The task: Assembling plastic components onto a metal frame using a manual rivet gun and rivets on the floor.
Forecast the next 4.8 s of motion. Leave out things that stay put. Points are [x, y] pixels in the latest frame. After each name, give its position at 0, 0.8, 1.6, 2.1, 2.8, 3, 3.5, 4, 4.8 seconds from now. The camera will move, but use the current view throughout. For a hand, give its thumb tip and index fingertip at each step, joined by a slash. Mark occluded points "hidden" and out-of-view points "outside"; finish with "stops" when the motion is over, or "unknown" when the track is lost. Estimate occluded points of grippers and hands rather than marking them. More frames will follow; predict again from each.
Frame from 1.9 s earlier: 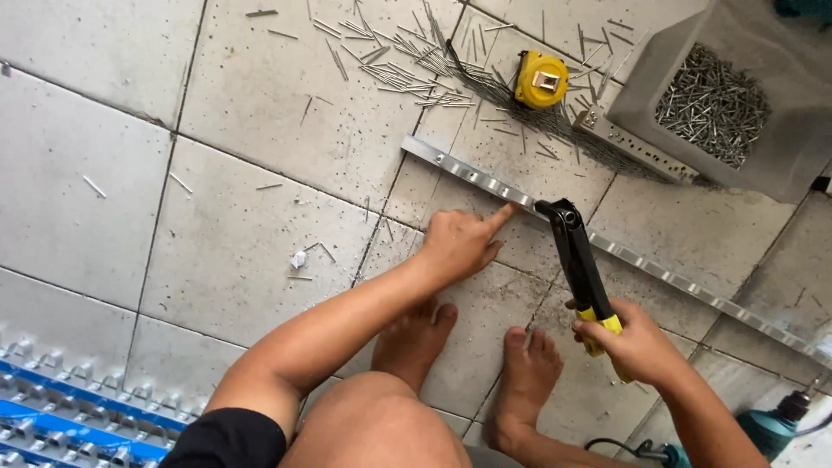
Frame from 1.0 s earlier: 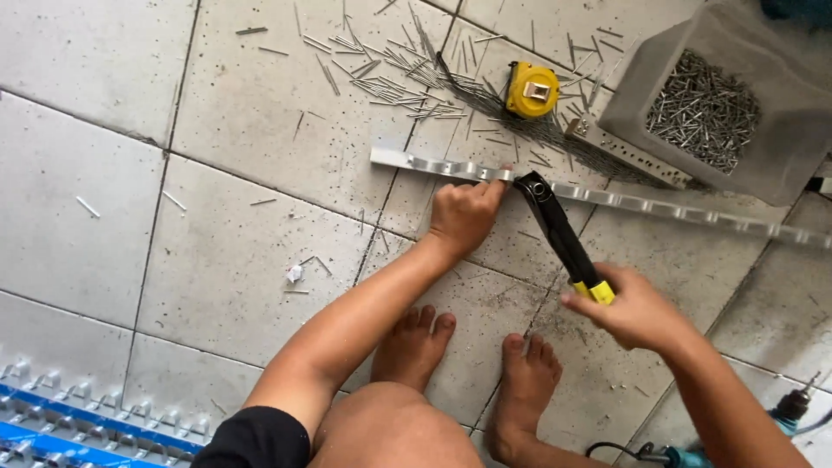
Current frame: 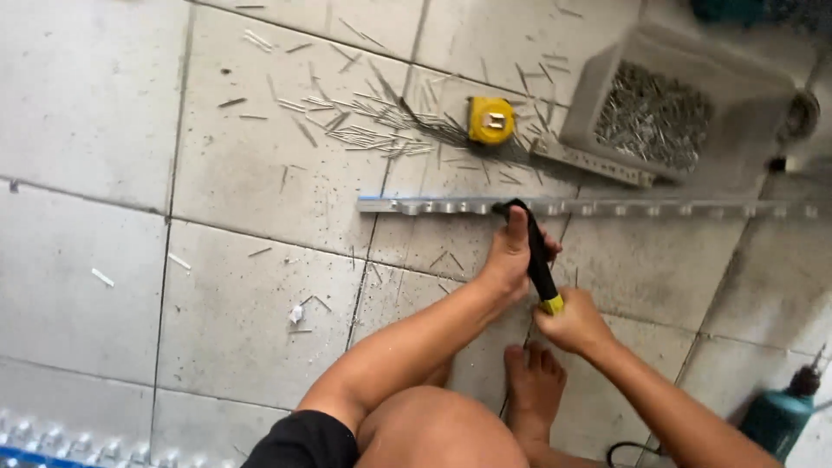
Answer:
black rivet gun with yellow handles: [537, 263] [537, 272] [530, 268] [573, 256] [511, 314] [518, 315] [515, 315] [514, 259] [528, 278]
blue-backed metal strip with clear plastic loops: [598, 208] [625, 210] [629, 209] [606, 210] stops
small silver rivet: hidden hidden hidden hidden hidden hidden [528, 244] [474, 196] hidden
left hand: [513, 205]/[539, 237] [501, 220]/[535, 239] [501, 208]/[530, 236] [568, 282]/[556, 246] [519, 351]/[499, 310] [515, 345]/[498, 304] [492, 337]/[495, 305] [548, 279]/[535, 259] [511, 246]/[522, 262]
right hand: [534, 315]/[545, 314] [531, 332]/[545, 328] [517, 322]/[533, 313] [632, 363]/[639, 373] [610, 86]/[603, 71] [627, 81]/[626, 65] [531, 252]/[525, 241] [582, 322]/[548, 258] [544, 336]/[552, 319]

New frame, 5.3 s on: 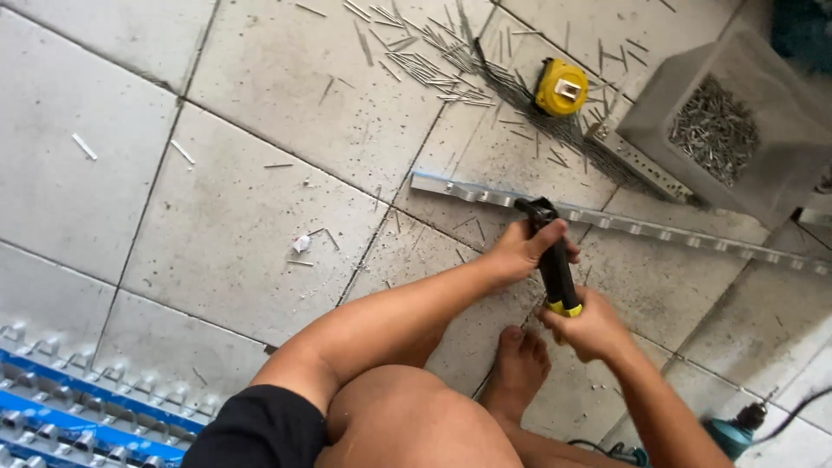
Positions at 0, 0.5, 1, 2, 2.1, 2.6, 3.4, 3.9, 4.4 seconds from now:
black rivet gun with yellow handles: [555, 264] [551, 268] [548, 264] [581, 270] [604, 270] [547, 309] [565, 299] [598, 251] [541, 246]
blue-backed metal strip with clear plastic loops: [632, 226] [670, 223] [691, 231] [740, 246] [740, 246] [740, 246] [740, 246] [740, 246] [632, 215]
small silver rivet: hidden hidden hidden hidden hidden hidden [642, 247] [562, 177] hidden
left hand: [565, 216]/[569, 244] [543, 199]/[557, 215] [532, 201]/[555, 238] [599, 271]/[574, 248] [592, 278]/[583, 245] [547, 347]/[535, 296] [540, 320]/[553, 280] [632, 285]/[604, 259] [491, 221]/[479, 187]
right hand: [539, 321]/[553, 319] [532, 330]/[552, 308] [530, 327]/[543, 310] [587, 358]/[593, 341] [634, 368]/[635, 381] [709, 121]/[707, 108] [652, 253]/[643, 239] [666, 309]/[586, 218] [538, 304]/[538, 297]

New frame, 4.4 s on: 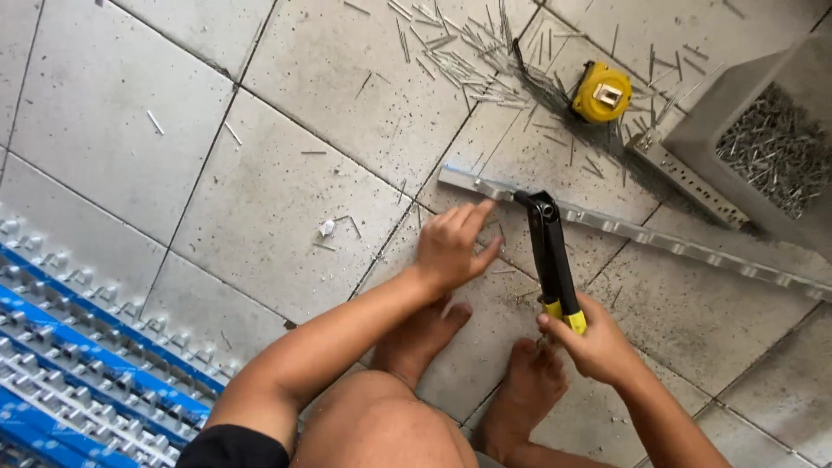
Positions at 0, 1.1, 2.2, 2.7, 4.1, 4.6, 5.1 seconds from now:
black rivet gun with yellow handles: [553, 263] [572, 241] [551, 275] [540, 289] hidden hidden [522, 297]
blue-backed metal strip with clear plastic loops: [653, 239] [698, 258] [722, 283] [701, 286] [460, 217] [86, 365] hidden
left hand: [499, 232]/[490, 197] [545, 250]/[533, 226] [530, 223]/[553, 252] [522, 233]/[547, 257] [395, 311]/[383, 279] [194, 440]/[185, 461] [401, 306]/[401, 293]
right hand: [542, 321]/[545, 315] [585, 286]/[583, 315] [541, 333]/[546, 326] [527, 348]/[536, 327] unknown

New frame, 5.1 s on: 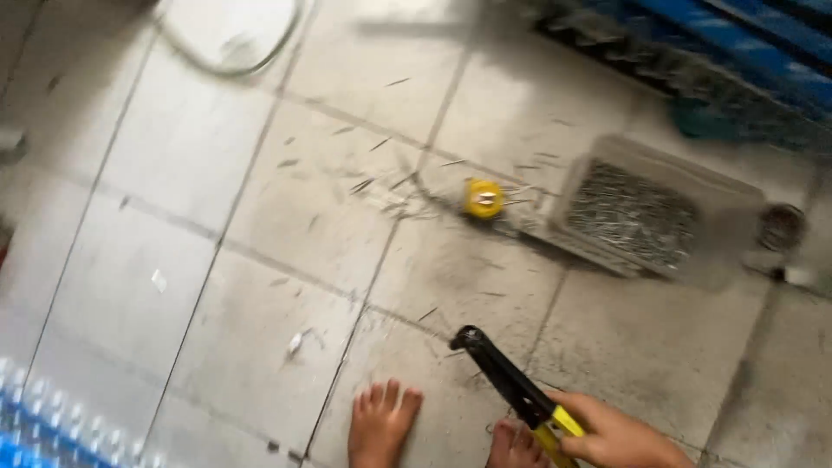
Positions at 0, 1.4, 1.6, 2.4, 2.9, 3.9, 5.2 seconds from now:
black rivet gun with yellow handles: [514, 386] [359, 420] [387, 426] [398, 400] [433, 396] [505, 366] [580, 380]
blue-backed metal strip with clear plastic loops: hidden [754, 68] [512, 198] [475, 301] [351, 231] stops
left hand: [410, 408]/[410, 395] [389, 434]/[381, 407] [386, 454]/[385, 416] [408, 424]/[411, 388] [447, 430]/[432, 399] [518, 381]/[503, 352] [515, 350]/[515, 314]
right hand: [575, 444]/[537, 402] [812, 103]/[808, 72] [546, 213]/[542, 213] [590, 366]/[582, 302] [531, 324]/[540, 306] [559, 350]/[553, 334] [569, 431]/[567, 427]

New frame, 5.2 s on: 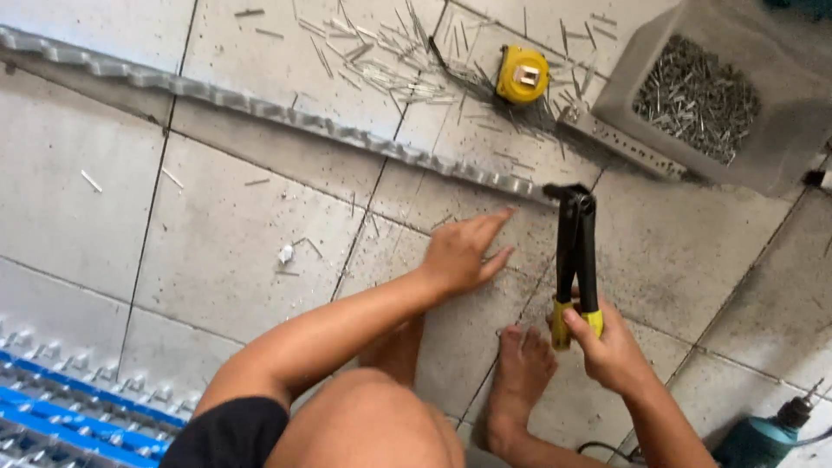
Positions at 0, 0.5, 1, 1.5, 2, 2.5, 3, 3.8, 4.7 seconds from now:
black rivet gun with yellow handles: [577, 264] [565, 261] [572, 262] [554, 261] [556, 266] [562, 269] [598, 274] [541, 288] [557, 262]
blue-backed metal strip with clear plastic loops: [266, 112] [284, 124] [286, 101] [283, 125] [292, 165] [291, 162] [292, 150] stops
left hand: [512, 245]/[510, 204] [487, 232]/[492, 183] [498, 240]/[496, 189] [537, 193]/[555, 228] [537, 194]/[560, 229] [550, 195]/[571, 233] [601, 289]/[590, 254] [520, 311]/[520, 273] [588, 241]/[567, 253]
right hand: [566, 316]/[562, 309] [585, 298]/[573, 313] [567, 301]/[584, 326] [540, 335]/[560, 325] [540, 331]/[557, 327] [539, 329]/[554, 319] [603, 376]/[617, 379] [625, 179]/[627, 157] [528, 351]/[528, 298]

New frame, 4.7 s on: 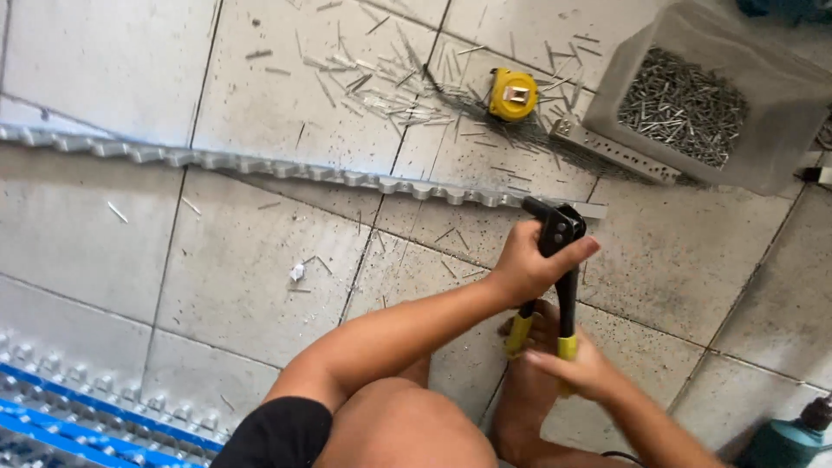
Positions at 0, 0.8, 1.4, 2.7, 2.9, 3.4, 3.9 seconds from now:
black rivet gun with yellow handles: [559, 273] [553, 277] [552, 273] [558, 277] [553, 272] [563, 271] [595, 250]
blue-backed metal strip with clear plastic loops: [293, 170] [286, 173] [294, 173] [307, 171] [320, 172] [334, 166] [358, 153]
left hand: [588, 254]/[569, 264] [558, 244]/[556, 257] [554, 243]/[552, 252] [546, 208]/[564, 248] [542, 202]/[564, 241] [547, 213]/[568, 242] [591, 274]/[585, 227]
right hand: [536, 361]/[533, 309] [558, 342]/[555, 318] [557, 332]/[555, 312] [556, 343]/[566, 324] [536, 329]/[555, 323] [546, 325]/[556, 322] [634, 353]/[638, 359]

